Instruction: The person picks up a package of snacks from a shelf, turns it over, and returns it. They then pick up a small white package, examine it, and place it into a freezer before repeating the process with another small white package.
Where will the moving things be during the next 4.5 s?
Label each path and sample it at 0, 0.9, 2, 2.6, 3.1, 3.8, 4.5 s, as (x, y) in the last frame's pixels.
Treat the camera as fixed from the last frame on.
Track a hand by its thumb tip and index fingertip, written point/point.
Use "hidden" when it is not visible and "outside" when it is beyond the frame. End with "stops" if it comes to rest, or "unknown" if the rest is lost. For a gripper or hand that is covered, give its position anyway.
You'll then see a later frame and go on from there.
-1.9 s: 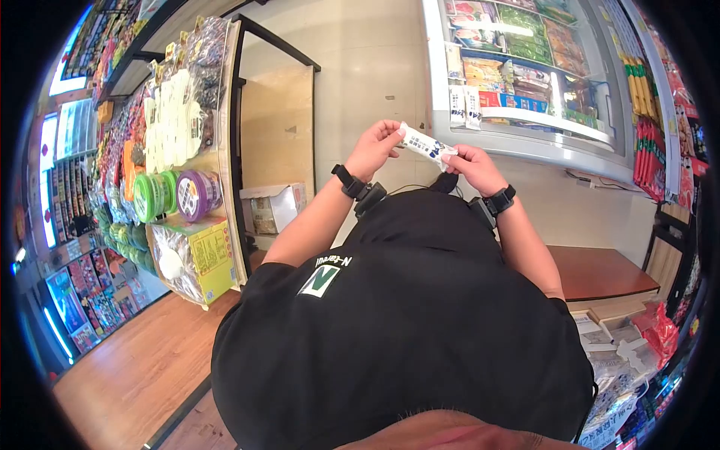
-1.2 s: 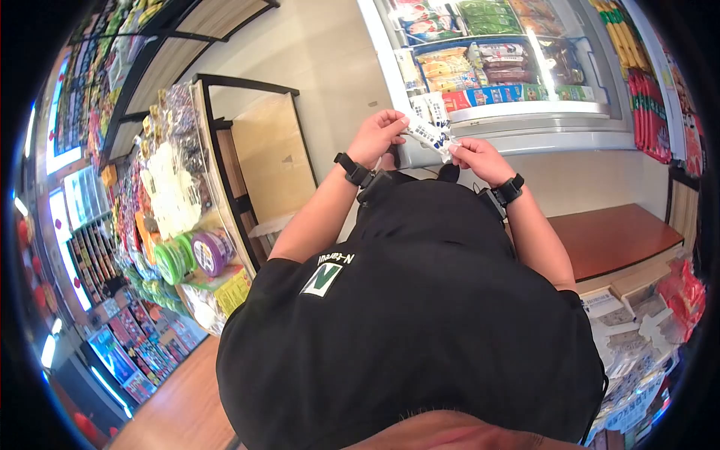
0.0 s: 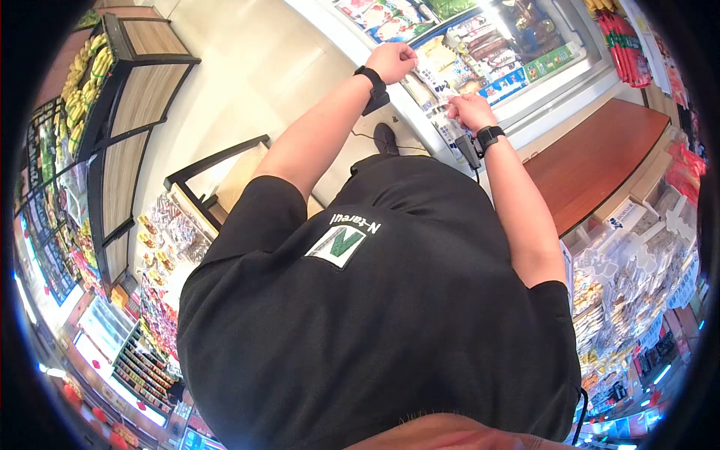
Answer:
left hand: (418, 63)/(413, 60) (397, 64)/(396, 61) (510, 226)/(506, 217) (523, 270)/(520, 263) (537, 296)/(536, 290) (552, 307)/(551, 303) (552, 301)/(550, 297)
right hand: (451, 99)/(450, 111) (495, 137)/(490, 138) (527, 266)/(523, 261) (519, 299)/(516, 295) (509, 314)/(507, 310) (513, 328)/(513, 323) (511, 325)/(509, 320)

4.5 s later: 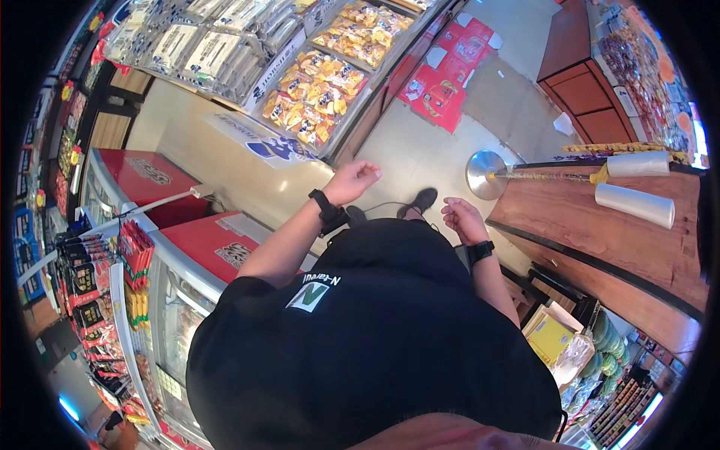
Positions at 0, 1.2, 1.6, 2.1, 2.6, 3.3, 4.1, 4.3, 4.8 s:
left hand: (379, 175)/(378, 173) (462, 129)/(457, 129) (472, 121)/(467, 118) (483, 90)/(476, 91) (473, 59)/(468, 61) (440, 27)/(438, 30) outside outside outside
right hand: (451, 201)/(445, 202) (500, 146)/(493, 149) (509, 142)/(503, 145) (515, 125)/(510, 128) (513, 102)/(507, 106) (481, 61)/(477, 66) (452, 20)/(449, 26) (444, 6)/(442, 11) outside/(434, 5)

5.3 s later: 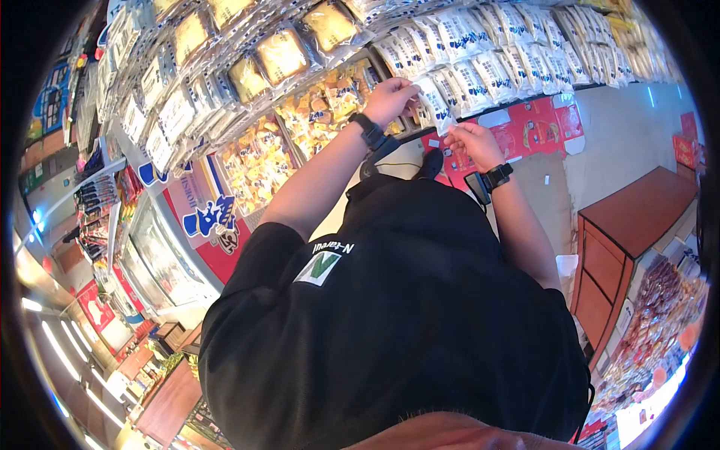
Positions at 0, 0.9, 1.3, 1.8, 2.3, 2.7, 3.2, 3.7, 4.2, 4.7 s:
small white snack package with blue print: (434, 105) (363, 172) (311, 223) (288, 260) (275, 292) (264, 303) (247, 299) (242, 293) (236, 300) (236, 317)
left hand: (417, 88)/(416, 91) (333, 188)/(336, 193) (290, 241)/(295, 239) (272, 276)/(278, 276) (270, 310)/(276, 306) (263, 320)/(268, 317) (249, 319)/(254, 314) (242, 313)/(247, 309) (236, 315)/(241, 311) (238, 328)/(241, 324)
right hand: (452, 128)/(449, 135) (389, 161)/(395, 166) (324, 211)/(331, 212) (295, 245)/(300, 245) (270, 282)/(274, 280) (255, 296)/(258, 294) (237, 291)/(239, 288) (233, 282)/(236, 279) (227, 294)/(231, 292) (229, 314)/(232, 312)

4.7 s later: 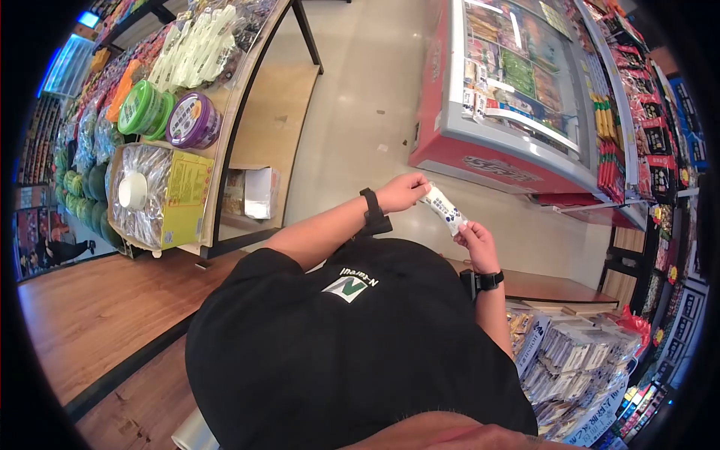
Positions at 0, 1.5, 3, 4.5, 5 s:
small white snack package with blue print: (444, 208) (447, 137) (497, 81) stops
left hand: (428, 188)/(427, 194) (429, 123)/(428, 127) (494, 65)/(492, 66) (483, 52)/(481, 53) (436, 91)/(432, 94)
right hand: (463, 227)/(459, 232) (467, 148)/(466, 154) (501, 96)/(498, 101) (510, 104)/(503, 109) (488, 167)/(482, 171)

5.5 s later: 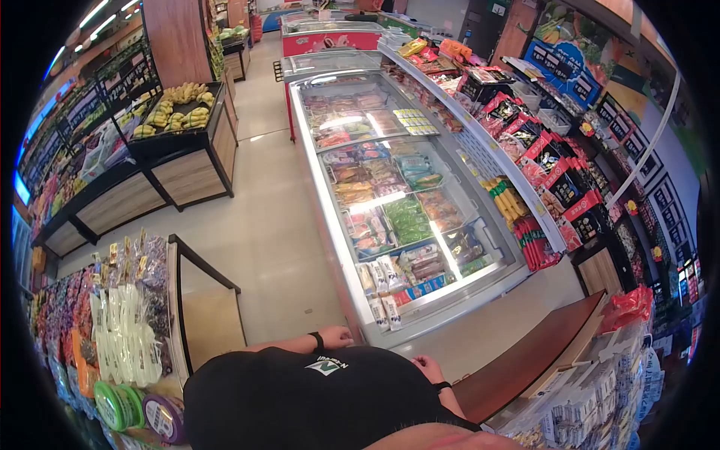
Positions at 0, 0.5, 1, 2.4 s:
left hand: (352, 342)/(349, 338) (375, 366)/(373, 361) (406, 375)/(407, 369) (420, 443)/(419, 440)
right hand: (413, 361)/(414, 360) (431, 391)/(429, 395) (448, 403)/(446, 403) outside

